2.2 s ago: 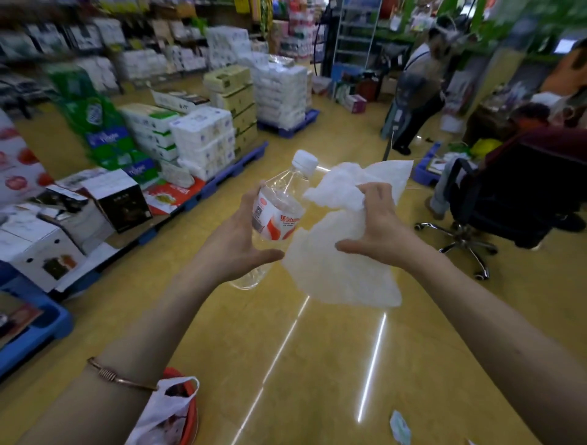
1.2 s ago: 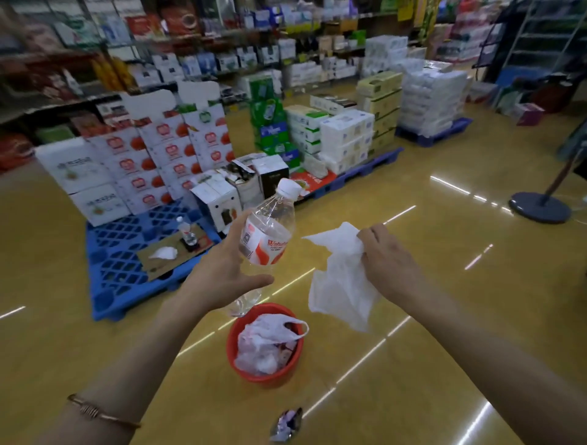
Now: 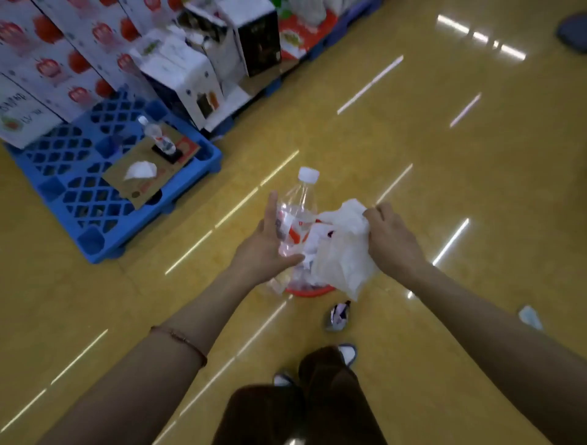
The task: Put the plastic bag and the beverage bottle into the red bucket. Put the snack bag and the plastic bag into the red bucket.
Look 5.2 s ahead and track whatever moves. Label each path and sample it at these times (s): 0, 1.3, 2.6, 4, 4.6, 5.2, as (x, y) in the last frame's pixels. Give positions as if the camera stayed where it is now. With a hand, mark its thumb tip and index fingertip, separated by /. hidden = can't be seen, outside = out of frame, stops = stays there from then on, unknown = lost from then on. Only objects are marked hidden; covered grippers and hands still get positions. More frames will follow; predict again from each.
clear bottle with red and white label: (293, 228) (304, 241) (304, 246) stops
plain white translucent plastic bag: (344, 248) (316, 259) (318, 253) stops
left hand: (304, 255)/(271, 186) (304, 257)/(301, 236) (437, 236)/(453, 196) outside (525, 296)/(496, 248) (384, 292)/(375, 271)
right hand: (378, 227)/(369, 217) (313, 268)/(319, 254) (451, 251)/(494, 226) outside (576, 293)/(579, 241) (404, 293)/(403, 268)

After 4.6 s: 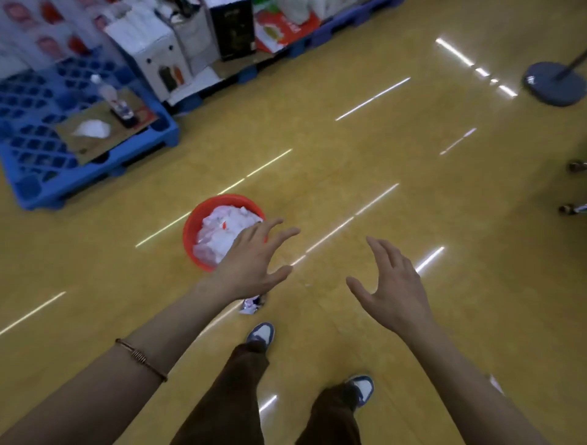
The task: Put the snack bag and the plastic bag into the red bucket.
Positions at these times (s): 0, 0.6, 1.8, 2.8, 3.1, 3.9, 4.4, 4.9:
black and purple snack bag: (251, 304) (251, 304) (269, 288) (402, 307) (412, 317) (393, 302) (339, 270) (211, 250)
small pale blue-green plastic bag: (428, 336) (428, 336) (428, 336) (428, 336) (428, 336) (414, 320) (361, 282) (264, 258)
left hand: (292, 266)/(298, 227) (277, 278)/(274, 258) (265, 296)/(268, 281) (392, 307)/(406, 300) (403, 317)/(416, 310) (391, 307)/(400, 295) (339, 278)/(344, 257) (216, 260)/(202, 240)
right hand: (348, 276)/(369, 234) (294, 283)/(301, 260) (293, 290)/(294, 267) (408, 319)/(425, 307) (419, 336)/(437, 325) (415, 324)/(414, 317) (365, 284)/(362, 276) (267, 263)/(271, 255)

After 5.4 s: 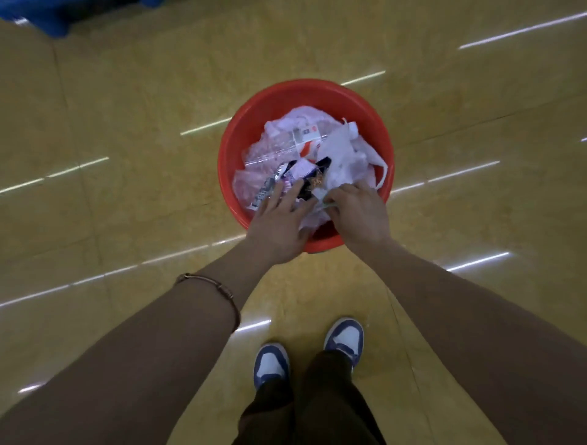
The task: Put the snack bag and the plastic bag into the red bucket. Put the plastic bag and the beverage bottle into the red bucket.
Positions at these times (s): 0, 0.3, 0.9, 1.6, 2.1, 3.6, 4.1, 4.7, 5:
black and purple snack bag: (293, 180) (300, 185) (312, 179) (312, 179) hidden hidden hidden hidden hidden
small pale blue-green plastic bag: (322, 199) (323, 208) (337, 216) hidden hidden hidden hidden hidden hidden
left hand: (309, 225)/(316, 190) (319, 226)/(327, 205) (322, 232)/(326, 210) unknown
right hand: (333, 207)/(329, 202) (316, 223)/(316, 219) (343, 230)/(350, 212) unknown

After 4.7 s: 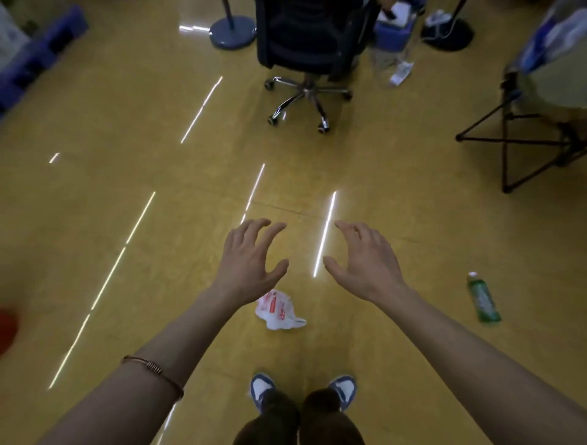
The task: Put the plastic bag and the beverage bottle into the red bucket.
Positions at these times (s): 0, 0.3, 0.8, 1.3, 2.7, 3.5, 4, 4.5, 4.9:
white plastic bag with red print: (278, 310) (278, 310) (278, 310) (278, 310) (378, 260) (465, 271) (464, 279) (461, 277) (478, 266)
green-label beverage bottle: (482, 298) (482, 298) (482, 298) (482, 298) (482, 298) (482, 298) (482, 298) (476, 299) (498, 286)
left hand: (289, 261)/(282, 226) (287, 263)/(279, 238) (289, 300)/(282, 280) (291, 309)/(281, 282) (378, 251)/(380, 245) (463, 265)/(476, 263) (461, 274)/(474, 276) (458, 273)/(470, 273) (474, 260)/(487, 261)
right hand: (325, 253)/(337, 217) (305, 261)/(311, 238) (297, 291)/(298, 276) (289, 291)/(289, 271) (393, 255)/(402, 239) (483, 284)/(502, 276) (472, 291)/(495, 283) (468, 299)/(484, 294) (491, 286)/(511, 278)

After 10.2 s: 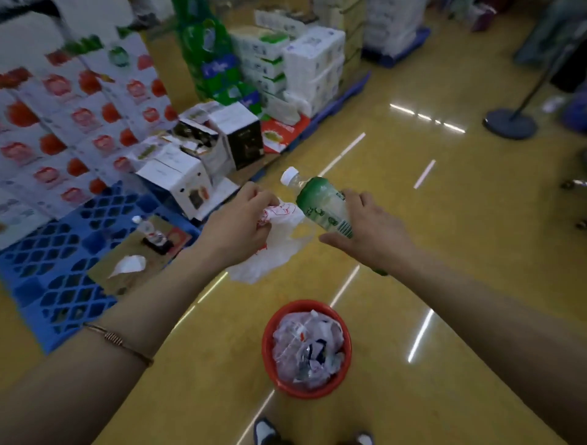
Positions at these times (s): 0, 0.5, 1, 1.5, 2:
white plastic bag with red print: (272, 239) (291, 322) (299, 339) stops
green-label beverage bottle: (336, 213) (331, 319) (324, 337) (321, 333) (321, 328)
left hand: (264, 217)/(274, 198) (287, 326)/(288, 299) (295, 357)/(304, 333) (300, 347)/(306, 332) (302, 348)/(308, 329)
right hand: (318, 234)/(342, 188) (325, 326)/(338, 297) (318, 342)/(329, 322) (314, 343)/(328, 325) (313, 337)/(326, 317)

